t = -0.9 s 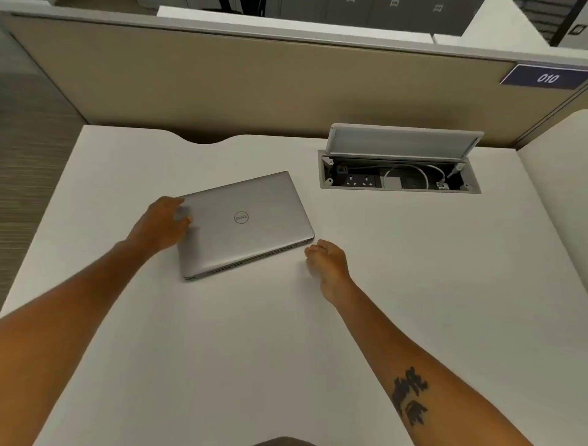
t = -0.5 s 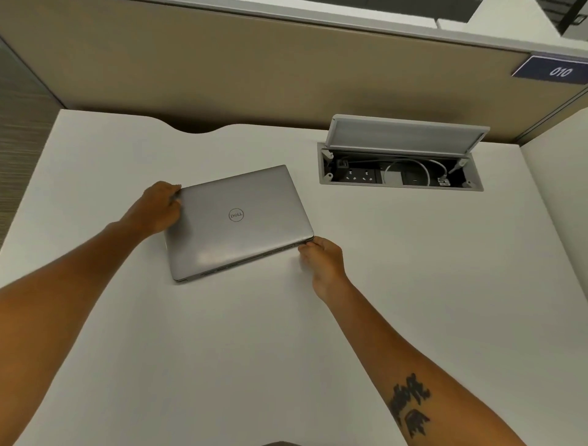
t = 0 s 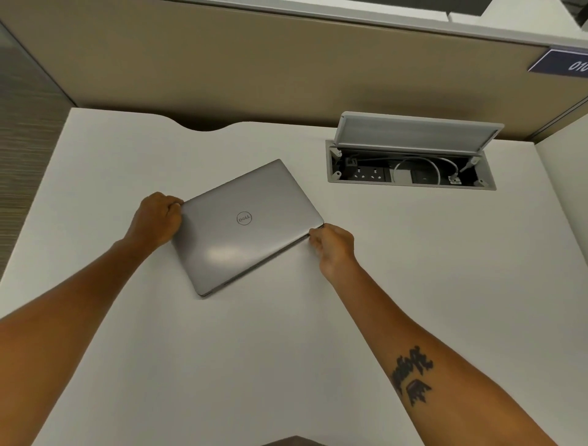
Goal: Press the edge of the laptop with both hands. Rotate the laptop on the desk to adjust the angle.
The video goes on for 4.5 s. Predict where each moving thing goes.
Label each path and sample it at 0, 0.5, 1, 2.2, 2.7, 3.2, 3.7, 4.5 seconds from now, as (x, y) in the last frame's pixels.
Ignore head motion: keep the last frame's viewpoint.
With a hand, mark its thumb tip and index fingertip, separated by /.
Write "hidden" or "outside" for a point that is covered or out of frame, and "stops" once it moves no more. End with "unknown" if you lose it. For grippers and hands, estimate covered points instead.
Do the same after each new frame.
silver Dell laptop: (244, 219) (249, 232) (249, 234) (259, 245) (272, 252) (274, 254) (275, 253) (282, 260)
left hand: (172, 208)/(181, 208) (166, 246)/(181, 245) (196, 238)/(200, 230) (211, 239)/(213, 240) (226, 268)/(235, 267) (221, 245)/(222, 246) (214, 212)/(216, 216) (204, 247)/(208, 243)
right hand: (310, 236)/(315, 231) (306, 227)/(321, 223) (291, 252)/(289, 240) (303, 256)/(301, 253) (310, 239)/(311, 243) (321, 247)/(320, 239) (349, 293)/(345, 292) (361, 275)/(375, 269)

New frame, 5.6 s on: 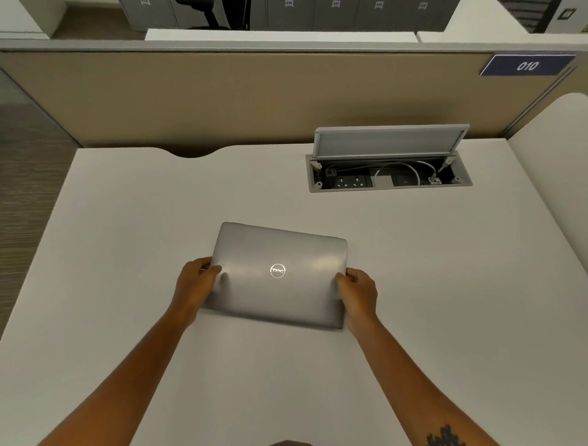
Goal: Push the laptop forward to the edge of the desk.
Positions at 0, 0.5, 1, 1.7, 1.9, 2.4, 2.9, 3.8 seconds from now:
silver Dell laptop: (277, 271) (279, 270) (296, 253) (303, 239) stops
left hand: (217, 267)/(218, 261) (218, 260)/(220, 258) (234, 250)/(236, 251) (243, 240)/(246, 242) (243, 239)/(247, 240) (242, 238)/(245, 241) (242, 239)/(246, 241) (250, 245)/(242, 245)
right hand: (342, 281)/(341, 284) (341, 268)/(343, 280) (358, 239)/(357, 253) (365, 224)/(360, 235) (365, 224)/(362, 234) (364, 226)/(363, 236) (364, 226)/(364, 234) (351, 235)/(361, 229)

